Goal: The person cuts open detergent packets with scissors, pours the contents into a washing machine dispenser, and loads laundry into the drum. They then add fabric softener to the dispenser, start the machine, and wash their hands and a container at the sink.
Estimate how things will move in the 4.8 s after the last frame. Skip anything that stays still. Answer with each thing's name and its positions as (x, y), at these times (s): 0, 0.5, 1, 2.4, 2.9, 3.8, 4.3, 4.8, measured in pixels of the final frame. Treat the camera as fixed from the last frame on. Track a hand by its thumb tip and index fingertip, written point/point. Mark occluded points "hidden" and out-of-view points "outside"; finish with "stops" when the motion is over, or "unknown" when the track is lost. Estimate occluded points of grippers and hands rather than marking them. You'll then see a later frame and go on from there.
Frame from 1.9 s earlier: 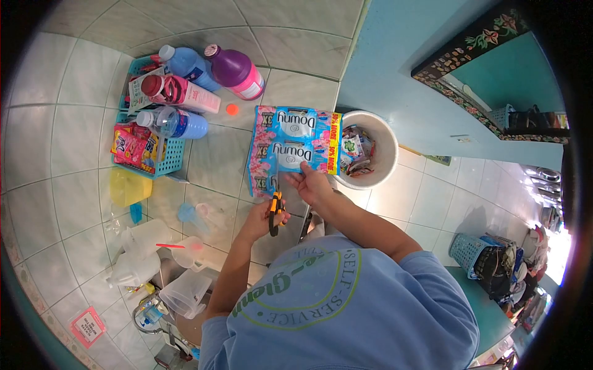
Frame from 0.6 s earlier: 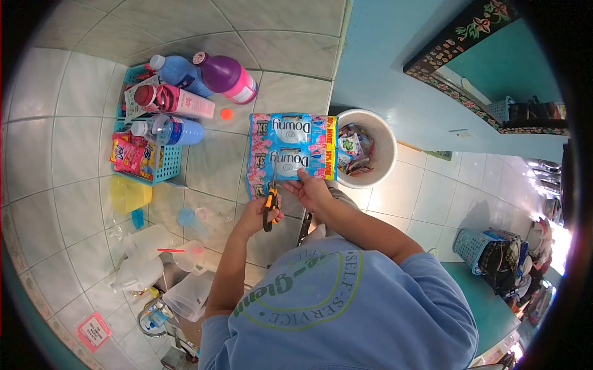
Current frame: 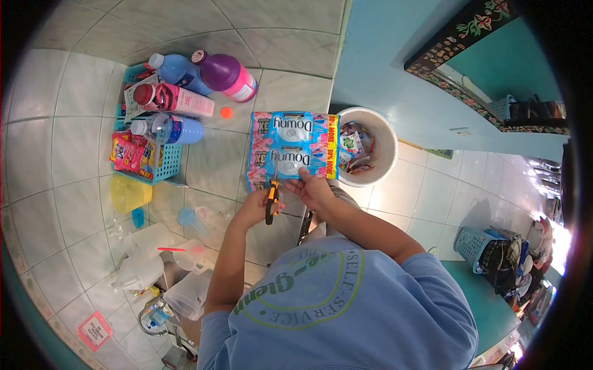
yellow and black scissors: (273, 192) (274, 192) (275, 191) (272, 216) (280, 220) (289, 205) stops
blue Downy twin sachet pack: (293, 145) (294, 145) (294, 145) (291, 123) (303, 132) (307, 137) stops
left hand: (280, 204)/(280, 196) (280, 206)/(281, 197) (282, 203)/(283, 195) (276, 233)/(277, 217) (281, 237)/(286, 222) (292, 224)/(298, 208) (292, 223)/(296, 208) (292, 222)/(293, 212)
right hand: (301, 168)/(296, 165) (302, 168)/(298, 165) (302, 168)/(298, 166) (311, 146)/(329, 120) (317, 158)/(318, 155) (321, 166)/(318, 160) stops

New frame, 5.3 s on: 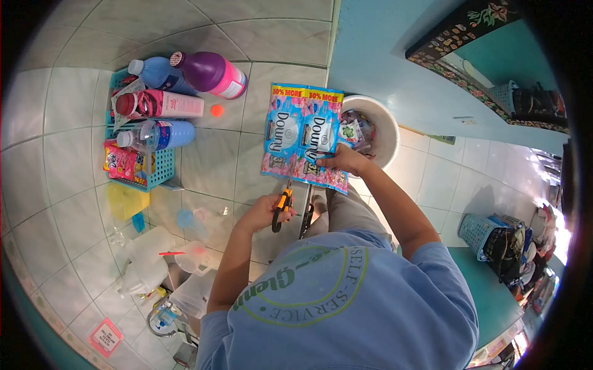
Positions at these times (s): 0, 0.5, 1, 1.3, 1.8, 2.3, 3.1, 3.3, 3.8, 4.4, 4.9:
yellow and black scissors: (285, 197) (286, 195) (286, 192) (281, 191) (285, 205) (323, 227) (431, 184) (382, 181) (380, 191) (382, 177) (383, 164)
blue Downy twin sachet pack: (302, 130) (303, 129) (302, 127) (287, 114) stops
small blue and pink Downy sachet piece: hidden hidden hidden (326, 171) (329, 246) (373, 290) (455, 221) (466, 191) (458, 196) (462, 179) (460, 160)
left hand: (290, 214)/(293, 202) (293, 211)/(293, 200) (292, 207)/(293, 199) (288, 204)/(288, 195) (307, 233)/(300, 208) (361, 285)/(352, 257) (443, 236)/(458, 204) (403, 230)/(415, 191) (388, 246)/(405, 204) (387, 230)/(406, 196) (384, 211)/(410, 177)
right hand: (318, 165)/(313, 154) (318, 163)/(313, 151) (319, 160)/(314, 152) (321, 163)/(319, 159) (318, 235)/(310, 219) (384, 298)/(386, 292) (455, 220)/(450, 200) (477, 195)/(467, 179) (471, 196)/(459, 182) (474, 183)/(462, 174) (472, 156)/(461, 150)

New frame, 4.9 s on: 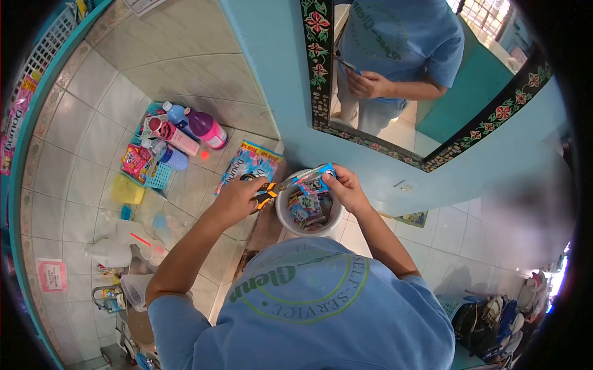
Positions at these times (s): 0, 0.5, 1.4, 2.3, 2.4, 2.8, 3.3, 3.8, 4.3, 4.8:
yellow and black scissors: (274, 190) (281, 179) (276, 167) (212, 236) stops
small blue and pink Downy sachet piece: (315, 179) (313, 162) (298, 150) (231, 245) (212, 287) outside outside outside stops
left hand: (252, 202)/(266, 182) (266, 186)/(276, 161) (261, 169)/(261, 161) (205, 260)/(196, 252) (218, 301)/(200, 292) outside outside outside unknown
right hand: (325, 176)/(318, 174) (322, 165)/(315, 164) (302, 151)/(295, 150) (235, 238)/(230, 236) (213, 280)/(208, 277) outside/(168, 369) outside outside outside outside

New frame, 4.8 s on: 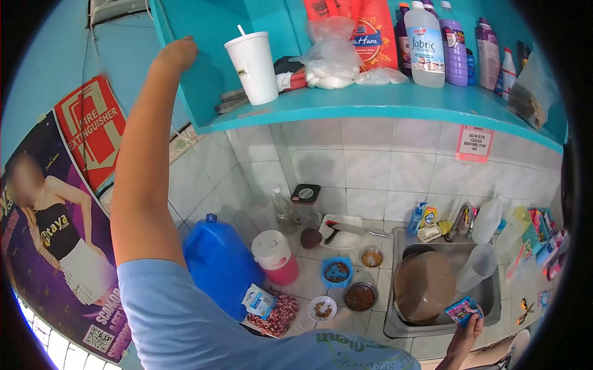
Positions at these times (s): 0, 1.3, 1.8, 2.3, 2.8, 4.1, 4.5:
left hand: (189, 54)/(191, 52) outside unknown

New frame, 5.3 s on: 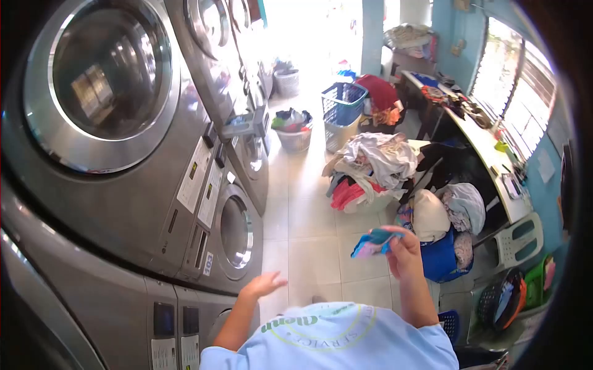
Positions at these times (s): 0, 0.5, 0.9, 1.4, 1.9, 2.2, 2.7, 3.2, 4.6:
small blue and pink Downy sachet piece: (374, 243) (282, 114) (254, 94) (247, 96) (242, 107) (236, 111) (233, 114) (233, 113) (238, 109)
left hand: (287, 281)/(277, 271) (260, 186)/(255, 184) (255, 117)/(244, 113) (262, 117)/(253, 116) (265, 115)/(255, 115) (247, 112)/(240, 110) (235, 116)/(232, 116) (236, 115)/(235, 114) (239, 110)/(235, 113)
right hand: (393, 238)/(381, 228) (290, 108)/(284, 108) (259, 90)/(255, 91) (250, 92)/(247, 94) (241, 103)/(239, 106) (236, 112)/(236, 116) (234, 113)/(235, 117) (236, 117)/(237, 118) (236, 108)/(238, 117)

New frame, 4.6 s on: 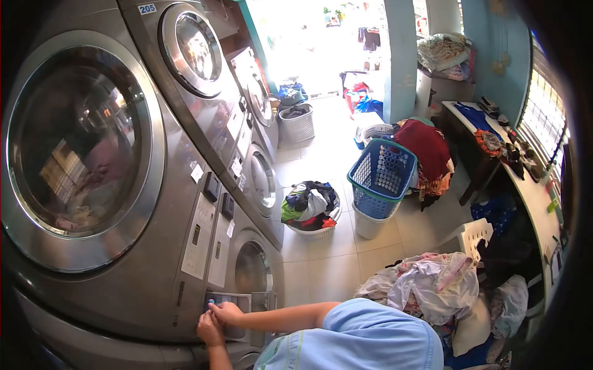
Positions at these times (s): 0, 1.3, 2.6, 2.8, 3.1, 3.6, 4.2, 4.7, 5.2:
small blue and pink Downy sachet piece: (212, 304) (215, 311) (211, 302) (209, 305) (212, 302) (209, 308) (208, 307) (277, 307) (216, 310)
washing machine dispenser drawer: (237, 319) (237, 319) (237, 319) (237, 319) (237, 319) (237, 319) (237, 319) (237, 319) (215, 320)
left hand: (213, 312)/(210, 311) (213, 344)/(206, 339) outside outside outside outside outside outside/(252, 365) outside
right hand: (209, 306)/(217, 316) (216, 313)/(212, 313) (216, 304)/(213, 297) (216, 305)/(210, 298) (216, 301)/(211, 298) (215, 307)/(212, 306) (217, 308)/(212, 303) (279, 309)/(273, 305) (222, 310)/(216, 308)

